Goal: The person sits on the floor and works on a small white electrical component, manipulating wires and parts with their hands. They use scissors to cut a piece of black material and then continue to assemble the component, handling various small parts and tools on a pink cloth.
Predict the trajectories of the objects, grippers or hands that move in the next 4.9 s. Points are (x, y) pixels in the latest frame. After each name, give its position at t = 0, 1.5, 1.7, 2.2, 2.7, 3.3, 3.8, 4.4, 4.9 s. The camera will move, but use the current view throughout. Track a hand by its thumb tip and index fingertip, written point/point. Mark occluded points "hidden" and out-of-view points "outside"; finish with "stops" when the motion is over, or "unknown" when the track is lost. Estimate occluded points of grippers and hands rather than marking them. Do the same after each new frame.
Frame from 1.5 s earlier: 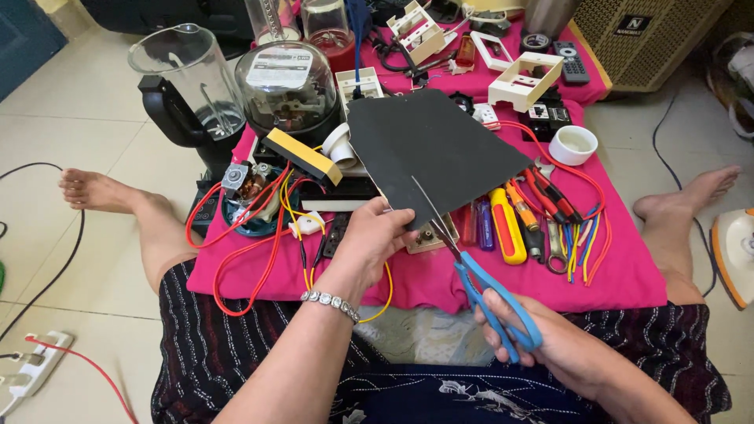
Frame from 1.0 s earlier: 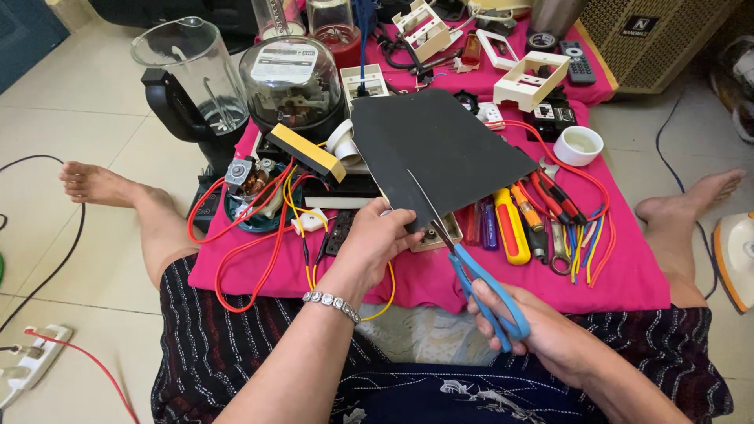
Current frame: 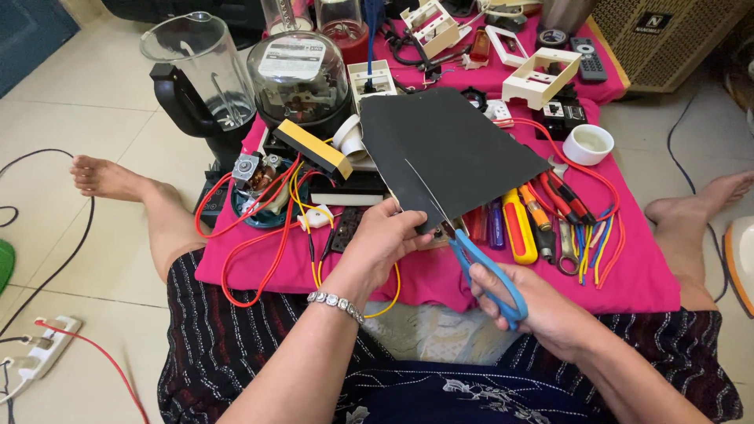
large black sandpaper sheet: (445, 151) (445, 139) (435, 125) (481, 142) (477, 144) (474, 143) (475, 144) (472, 142) (478, 125)
blue-handled scissors: (462, 241) (517, 245) (513, 262) (509, 254) (514, 227) (508, 230) (511, 223) (511, 225) (563, 225)
left hand: (420, 216)/(425, 210) (424, 163)/(419, 173) (422, 144)/(421, 154) (496, 162)/(482, 167) (498, 169)/(493, 184) (492, 171)/(486, 181) (494, 177)/(490, 186) (493, 178)/(488, 186) (486, 143)/(479, 138)
right hand: (476, 265)/(474, 298) (551, 279)/(525, 305) (538, 305)/(507, 323) (485, 254)/(459, 277) (508, 260)/(472, 263) (503, 263)/(483, 295) (511, 254)/(484, 287) (506, 257)/(483, 283) (547, 271)/(538, 284)

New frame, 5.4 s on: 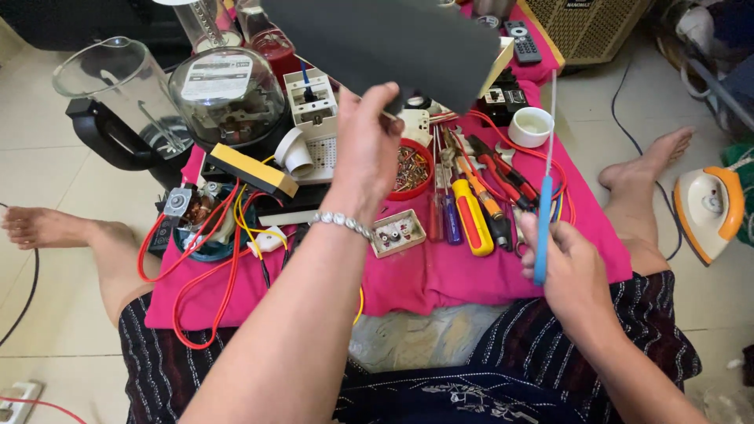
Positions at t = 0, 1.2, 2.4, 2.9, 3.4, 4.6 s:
large black sandpaper sheet: (389, 45) (394, 74) stops
blue-handled scissors: (547, 188) (489, 156) (438, 178) stops
small white electrical socket: (397, 233) (397, 233) (351, 222) (389, 245) (395, 243) (400, 240)
left hand: (389, 90)/(379, 79) (379, 203)/(382, 205) (364, 242)/(339, 209) (402, 269)/(380, 219) (396, 263)/(380, 223) (412, 252)/(387, 215)
right hand: (528, 221)/(522, 243) (513, 197)/(542, 190) (472, 215)/(476, 198) (473, 190)/(479, 186) (471, 195)/(475, 188) (493, 178)/(495, 177)

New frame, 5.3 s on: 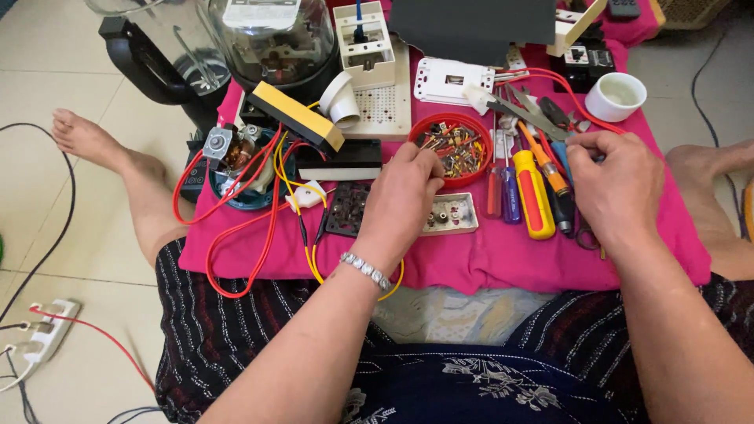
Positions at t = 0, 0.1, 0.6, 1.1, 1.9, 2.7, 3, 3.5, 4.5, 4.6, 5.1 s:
small white electrical socket: (450, 214) (450, 214) (450, 214) (450, 214) (443, 223) (443, 252) (452, 233) (449, 218) (444, 218) (443, 220) (447, 224)
small yellow-backed black sandpaper piece: hidden hidden hidden (528, 93) (511, 206) (497, 207) (511, 202) (507, 204) (458, 211) (454, 209) (482, 198)
left hand: (436, 183)/(434, 178) (434, 187)/(433, 180) (434, 185)/(433, 177) (428, 182)/(425, 168) (458, 257)/(440, 210) (446, 220)/(437, 196) (471, 257)/(447, 206) (431, 184)/(460, 201) (452, 241)/(437, 201) (451, 243)/(438, 202) (451, 248)/(438, 205)
right hand: (577, 148)/(577, 143) (569, 144)/(566, 141) (502, 118)/(509, 97) (544, 78)/(542, 80) (519, 197)/(503, 184) (501, 206)/(498, 182) (514, 203)/(519, 168) (513, 200)/(504, 171) (461, 209)/(464, 197) (447, 215)/(459, 203) (487, 207)/(478, 195)

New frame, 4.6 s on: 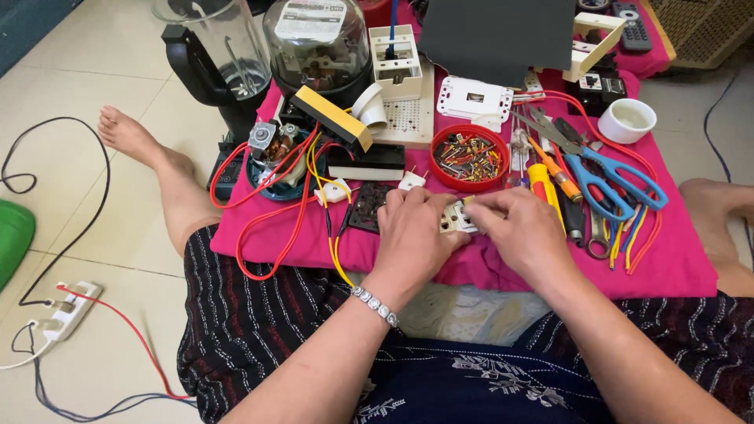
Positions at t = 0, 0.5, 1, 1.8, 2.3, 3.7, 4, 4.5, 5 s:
small yellow-backed black sandpaper piece: (469, 208) (495, 200) (485, 206) (472, 208) (466, 215) (466, 207) (475, 215) (496, 207) (480, 227)
left hand: (465, 238)/(454, 202) (465, 243)/(454, 205) (494, 241)/(439, 199) (464, 247)/(444, 193) (459, 250)/(441, 198) (461, 251)/(444, 199) (463, 251)/(443, 197) (462, 255)/(440, 197) (457, 257)/(449, 197)
right hand: (462, 213)/(473, 204) (500, 208)/(491, 197) (491, 214)/(490, 208) (482, 217)/(479, 217) (471, 226)/(470, 226) (471, 217)/(469, 217) (484, 220)/(482, 220) (502, 206)/(503, 207) (489, 235)/(485, 222)

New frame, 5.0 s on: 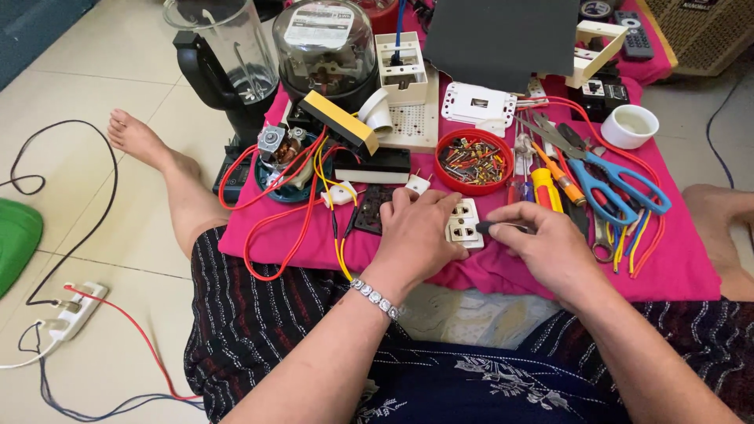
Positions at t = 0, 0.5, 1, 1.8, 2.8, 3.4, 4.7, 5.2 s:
small white electrical socket: (464, 224) (464, 223) (464, 222) (461, 220) (463, 223) (463, 220) (462, 221) (468, 209)
small yellow-backed black sandpaper piece: (487, 227) (485, 227) (482, 231) (475, 223) (482, 193) (468, 202) (473, 212) (483, 203)
left hand: (463, 256)/(456, 198) (465, 255)/(455, 198) (466, 254)/(457, 198) (460, 246)/(454, 198) (467, 251)/(448, 191) (471, 249)/(443, 200) (453, 251)/(433, 213) (451, 233)/(449, 190)
right hand: (496, 235)/(491, 222) (486, 237)/(490, 221) (486, 240)/(486, 232) (477, 229)/(478, 222) (476, 209)/(479, 189) (469, 205)/(469, 198) (474, 214)/(476, 203) (489, 204)/(490, 198)

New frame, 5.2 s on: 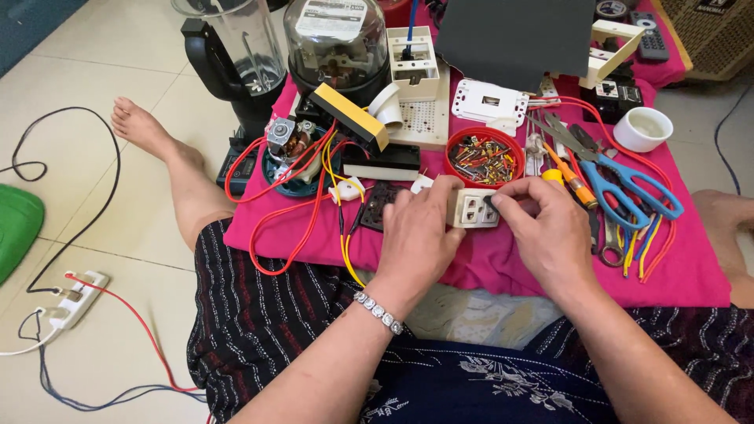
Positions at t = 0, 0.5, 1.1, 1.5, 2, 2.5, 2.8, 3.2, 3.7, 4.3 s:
small white electrical socket: (476, 208) (473, 211) (472, 208) (482, 210) (474, 217) (473, 220) (476, 222) stops
small yellow-backed black sandpaper piece: (491, 203) (493, 204) (497, 196) (501, 179) (490, 197) (490, 201) (492, 198) (491, 199) (494, 205) (496, 195)
left hand: (458, 233)/(458, 189) (467, 211)/(455, 189) (477, 200)/(452, 177) (475, 183)/(474, 188) (472, 196)/(473, 195) (473, 198)/(475, 199) (477, 202)/(478, 202) stops
right hand: (498, 204)/(498, 198) (498, 208)/(499, 198) (491, 210)/(494, 195) (500, 191)/(505, 185) (487, 210)/(492, 203) (492, 215)/(493, 210) (494, 210)/(493, 207) (494, 209)/(495, 208) (496, 217)/(497, 213) (495, 204)/(493, 199)

